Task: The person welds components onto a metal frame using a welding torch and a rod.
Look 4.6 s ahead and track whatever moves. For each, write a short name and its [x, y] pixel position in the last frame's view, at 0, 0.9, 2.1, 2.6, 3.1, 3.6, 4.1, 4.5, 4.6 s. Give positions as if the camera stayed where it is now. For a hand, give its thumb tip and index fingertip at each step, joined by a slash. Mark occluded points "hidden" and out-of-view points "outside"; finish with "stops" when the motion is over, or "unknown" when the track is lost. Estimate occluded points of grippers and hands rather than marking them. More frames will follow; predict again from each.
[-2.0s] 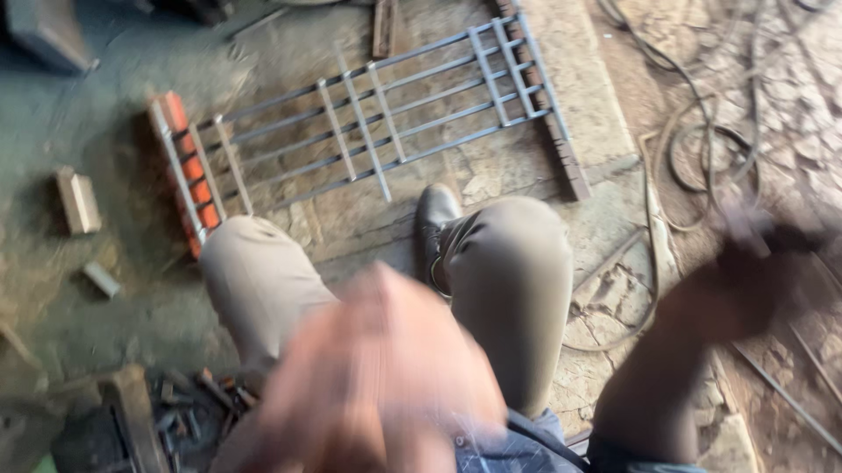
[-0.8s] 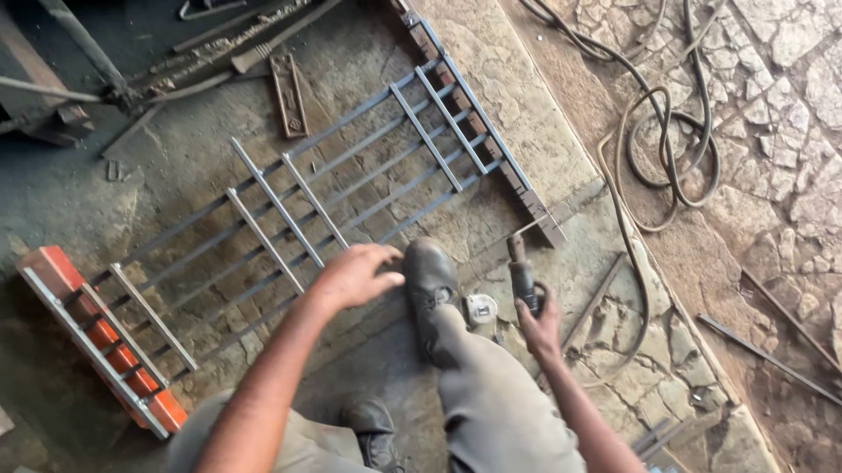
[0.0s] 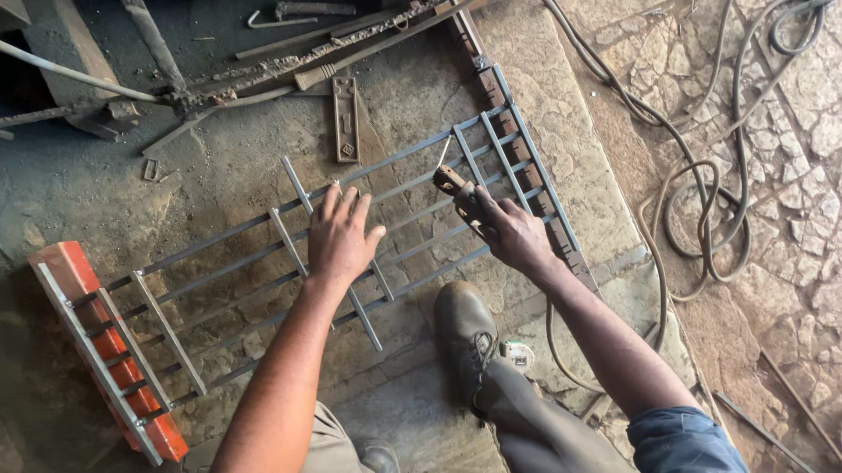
black welding electrode holder: [470, 205] [462, 227] [472, 197] [484, 202] [528, 229] [486, 242] [475, 236] stops
bunch of thin welding rods: hidden hidden hidden hidden outside [412, 334] [385, 252] [375, 261] [370, 261]
left hand: [383, 228]/[364, 194] [407, 156]/[391, 113] outside unknown
right hand: [481, 227]/[478, 185] [484, 254]/[472, 210] [480, 215]/[476, 189] [488, 223]/[487, 195] [528, 243]/[537, 211] [494, 269]/[498, 223] [483, 264]/[488, 220] stops

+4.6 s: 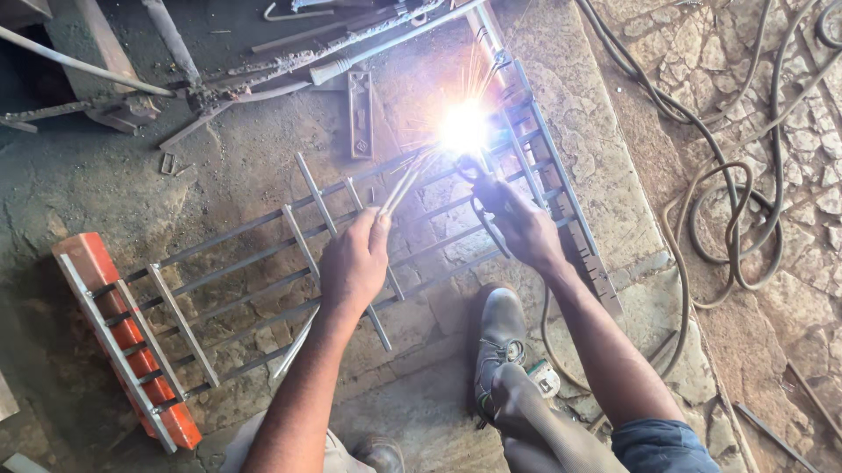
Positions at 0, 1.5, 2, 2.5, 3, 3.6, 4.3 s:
black welding electrode holder: [491, 193] [488, 193] [488, 191] [505, 186] [509, 179] stops
right hand: [494, 219]/[502, 175] [498, 222]/[496, 180] [496, 215]/[498, 175] [517, 211]/[514, 171] [521, 209]/[517, 165] [515, 204]/[514, 168] [524, 207]/[523, 168]

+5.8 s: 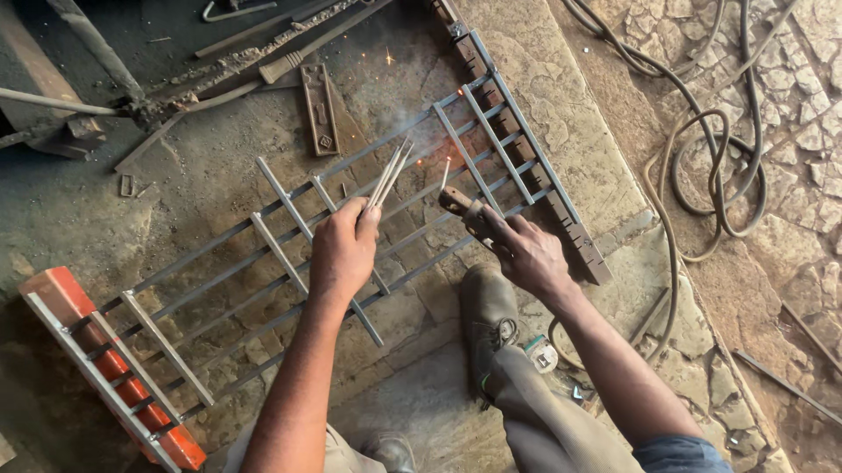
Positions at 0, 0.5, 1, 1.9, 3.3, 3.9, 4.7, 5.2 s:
black welding electrode holder: [479, 221] [487, 223] [486, 222] [487, 223] [508, 210] [508, 210] [516, 208] [540, 219]
bunch of thin welding rods: [371, 206] [372, 206] [374, 209] [376, 216] [378, 218] [377, 220] [383, 218] [398, 221]
left hand: [377, 207]/[374, 215] [375, 208]/[370, 215] [379, 212]/[375, 211] [383, 214]/[379, 219] [383, 219]/[380, 226] [383, 220]/[380, 225] [385, 218]/[383, 230] [403, 223]/[397, 232]
right hand: [496, 249]/[484, 204] [507, 249]/[492, 203] [505, 254]/[495, 206] [507, 245]/[496, 206] [516, 233]/[512, 190] [517, 236]/[513, 194] [533, 233]/[527, 196] [550, 242]/[551, 204]

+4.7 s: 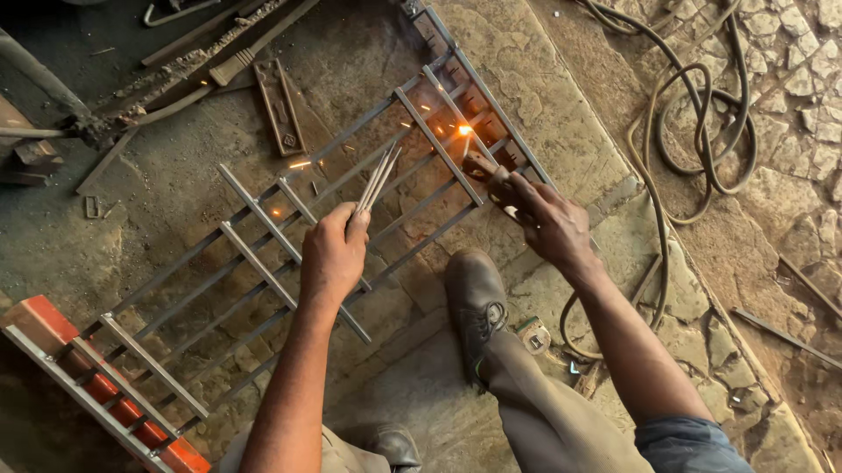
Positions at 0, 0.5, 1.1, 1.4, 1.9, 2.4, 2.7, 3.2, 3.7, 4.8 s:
black welding electrode holder: [503, 188] [528, 197] [532, 194] [538, 200] [532, 193] [536, 194] [528, 175] [521, 170] [522, 170] [527, 166]
bunch of thin welding rods: [362, 210] [379, 212] stops
left hand: [364, 211]/[364, 223] [383, 214]/[379, 224] [384, 216]/[381, 223] [385, 215]/[383, 220] [382, 214]/[381, 221] [381, 215]/[379, 225] [384, 215]/[381, 223] [383, 212]/[381, 219] stops
right hand: [522, 212]/[513, 175] [541, 220]/[539, 181] [529, 217]/[542, 177] [536, 217]/[536, 178] [543, 210]/[544, 179] [542, 209]/[540, 176] [528, 191]/[528, 152] [521, 186]/[523, 147] stops

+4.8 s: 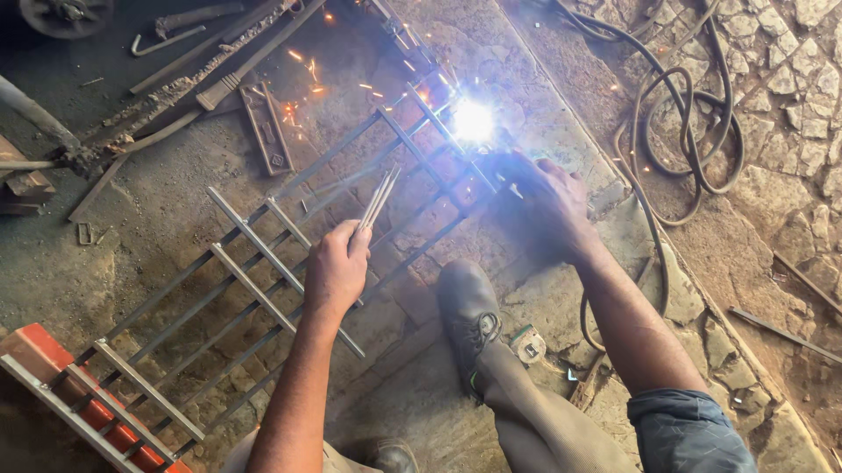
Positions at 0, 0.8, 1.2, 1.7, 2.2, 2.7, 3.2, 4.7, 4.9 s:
black welding electrode holder: [516, 172] [501, 154] [498, 155] [498, 149] [497, 143] [494, 140] [530, 238] [497, 268] [498, 272]
bunch of thin welding rods: [364, 226] [367, 228] [364, 229] [363, 228] [362, 228] [363, 229] [379, 225] [389, 241] [389, 239]
left hand: [368, 227]/[366, 232] [370, 230]/[369, 233] [369, 232]/[368, 229] [368, 230]/[367, 229] [368, 230]/[367, 233] [367, 230]/[366, 231] [382, 228]/[380, 233] [394, 240]/[389, 246] [392, 238]/[387, 247]
right hand: [511, 190]/[514, 154] [505, 165]/[488, 123] [498, 163]/[490, 123] [498, 160]/[490, 120] [494, 152]/[495, 120] [492, 155]/[490, 124] [544, 228]/[530, 209] [490, 281]/[496, 243] [491, 282]/[492, 246]

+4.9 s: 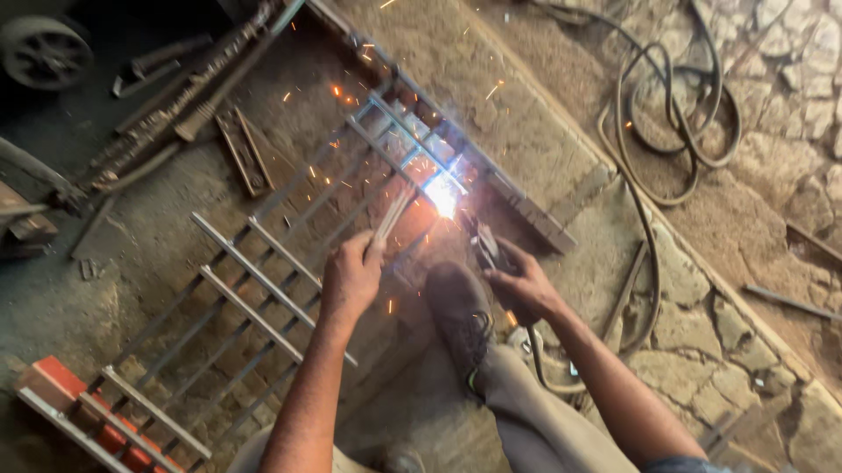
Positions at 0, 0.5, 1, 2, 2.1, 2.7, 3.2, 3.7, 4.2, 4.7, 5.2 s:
black welding electrode holder: [496, 265] [491, 265] [497, 267] [515, 250] [515, 248] [515, 252] [517, 253] [519, 253] [516, 255] [522, 234] [471, 269]
right hand: [488, 275]/[489, 240] [481, 272]/[486, 241] [484, 274]/[487, 242] [509, 250]/[506, 221] [506, 248]/[505, 222] [506, 252]/[505, 227] [507, 254]/[510, 228] [507, 255]/[506, 230] [509, 255]/[515, 228] [543, 224]/[513, 221] [469, 272]/[461, 278]

